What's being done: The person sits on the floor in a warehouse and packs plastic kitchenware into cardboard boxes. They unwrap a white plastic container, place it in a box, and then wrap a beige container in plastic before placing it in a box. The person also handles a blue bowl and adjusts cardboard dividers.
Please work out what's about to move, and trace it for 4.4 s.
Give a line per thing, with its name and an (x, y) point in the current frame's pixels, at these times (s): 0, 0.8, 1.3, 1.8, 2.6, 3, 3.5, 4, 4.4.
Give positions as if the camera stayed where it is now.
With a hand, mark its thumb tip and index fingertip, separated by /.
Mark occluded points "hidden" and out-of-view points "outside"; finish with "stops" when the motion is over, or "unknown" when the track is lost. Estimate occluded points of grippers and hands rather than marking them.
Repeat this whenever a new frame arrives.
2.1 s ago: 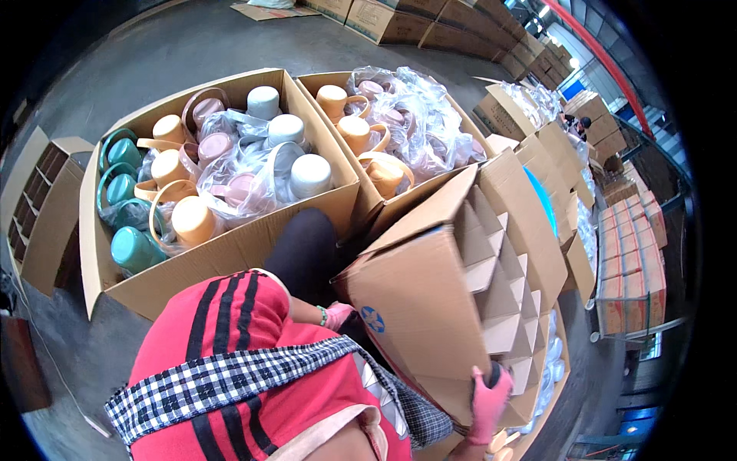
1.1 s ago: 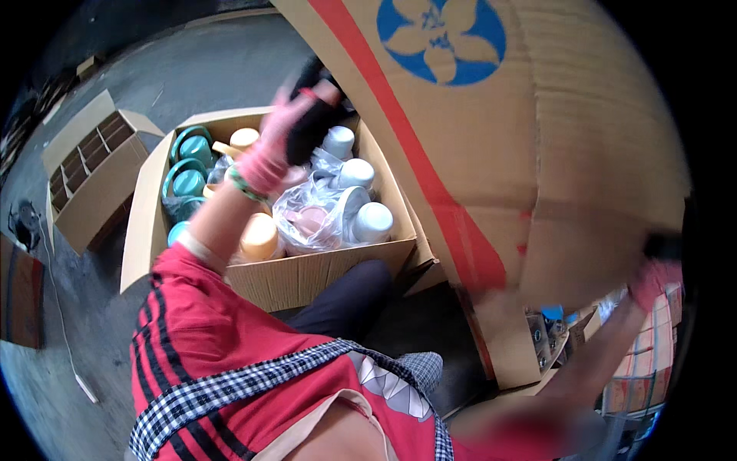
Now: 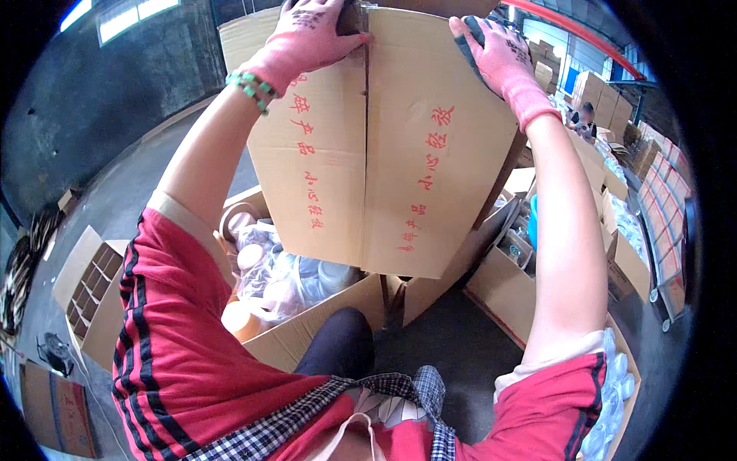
brown carton with red stripe and blue flower logo: (374, 150) (370, 162) (339, 180) (365, 195) (353, 213) (369, 212) (357, 203) (343, 208) (298, 212)
flat pale cardboard sheet: hidden hidden (345, 177) (359, 196) (352, 205) (369, 206) (369, 204) (355, 159) (324, 156)
left hand: (363, 26)/outside (210, 101)/(218, 73) (131, 121)/(132, 98) (343, 297)/(336, 276) (229, 88)/(241, 99) (260, 110)/(285, 108) (260, 133)/(272, 126) (208, 44)/(210, 42) (250, 158)/(239, 152)
right hand: (455, 25)/(478, 18) (365, 39)/(402, 1) (548, 71)/(547, 54) (614, 129)/(610, 127) (525, 237)/(541, 214) (529, 235)/(546, 210) (506, 238)/(524, 209) (481, 212)/(502, 163) (432, 169)/(443, 108)

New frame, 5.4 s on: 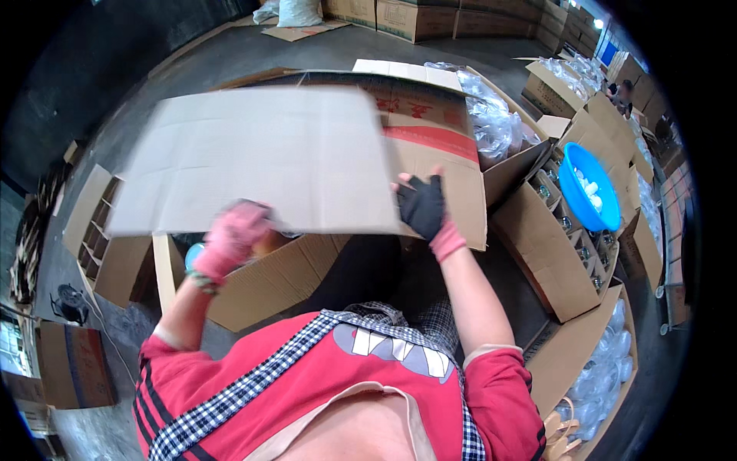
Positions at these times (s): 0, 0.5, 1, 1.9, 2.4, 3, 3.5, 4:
brown carton with red stripe and blue flower logo: (420, 150) (285, 135) (270, 142) (320, 161) (326, 138) (306, 138) (240, 108) (86, 245)
flat pale cardboard sheet: (263, 161) (361, 163) (354, 163) (345, 128) (355, 109) (336, 150) (227, 108) (120, 197)
left hand: (260, 234)/(265, 228) (340, 206)/(323, 178) (286, 197)/(297, 200) (273, 195)/(256, 178) (257, 229)/(243, 211) (245, 133)/(247, 136) (80, 156)/(88, 148) (131, 223)/(129, 224)
right hand: (427, 168)/(408, 175) (480, 219)/(485, 212) (455, 223)/(477, 216) (487, 163)/(477, 163) (495, 161)/(503, 132) (464, 222)/(458, 218) (388, 138)/(390, 129) (366, 220)/(368, 194)

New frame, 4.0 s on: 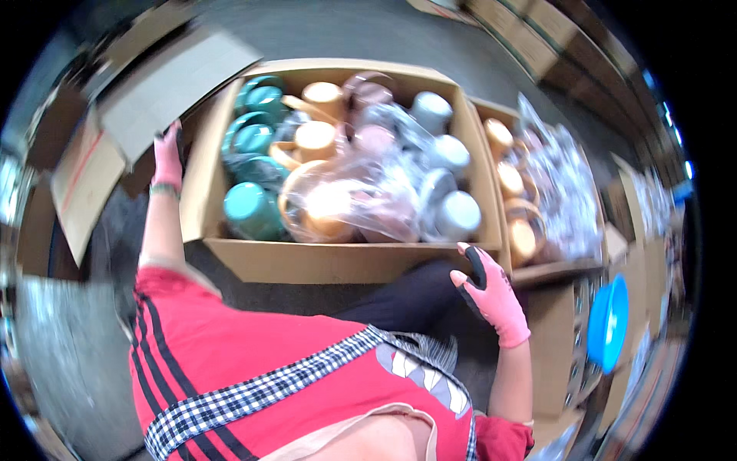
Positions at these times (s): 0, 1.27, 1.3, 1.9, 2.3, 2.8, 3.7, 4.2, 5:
left hand: (174, 125)/(171, 124) (380, 359)/(367, 352) (378, 358)/(366, 350) (361, 370)/(359, 359) (354, 371)/(351, 359) (418, 359)/(413, 347) (432, 353)/(430, 343) (449, 354)/(445, 344) (574, 394)/(565, 393)
right hand: (456, 277)/(466, 247) outside outside outside outside outside outside outside outside

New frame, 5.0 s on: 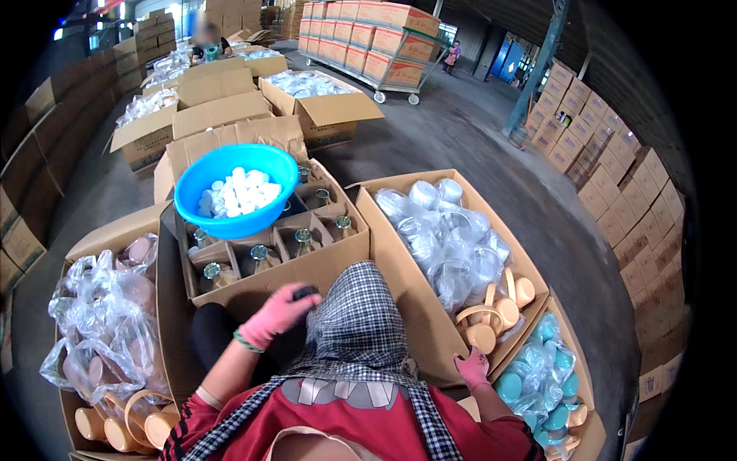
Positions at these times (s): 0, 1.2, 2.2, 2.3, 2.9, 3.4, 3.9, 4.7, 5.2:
carton of grey-blue and orange plastic lids: (451, 259) (449, 257) (440, 238) (442, 233) (433, 205) (414, 205) (410, 210) (421, 205) (419, 206)
left hand: (317, 307)/(320, 309) (164, 301)/(283, 370) (299, 316)/(292, 305) (303, 318)/(297, 307) (312, 328)/(306, 321) (317, 322)/(314, 321) (350, 253)/(349, 231) (403, 246)/(399, 229) (266, 254)/(268, 246)
right hand: (457, 357)/(472, 350) (457, 358)/(470, 352) (448, 267)/(460, 261) (447, 257)/(458, 251) (384, 193)/(388, 196) (374, 224)/(375, 221) (449, 297)/(458, 306) (465, 270)/(466, 268) (490, 324)/(507, 327)

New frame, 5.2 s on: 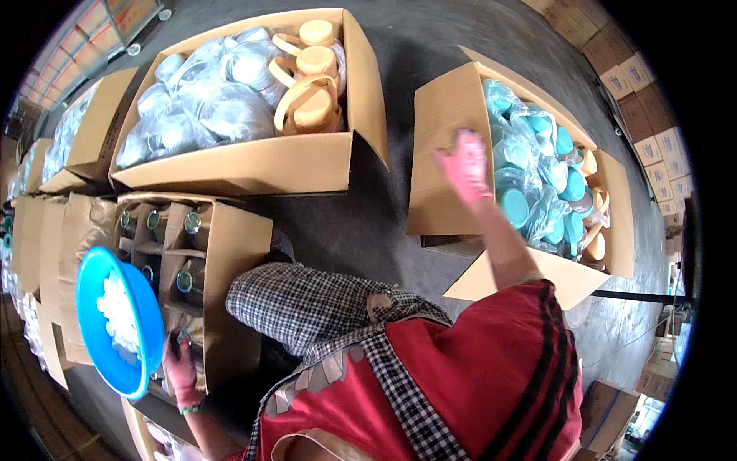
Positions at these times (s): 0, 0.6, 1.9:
carton of teal and orange plastic lids: (536, 179) (531, 170) (515, 217)
left hand: (185, 339)/(178, 329) (220, 371)/(211, 369) (207, 336)/(193, 327)
right hand: (435, 150)/(457, 136) (488, 158)/(481, 157) (388, 258)/(389, 218)

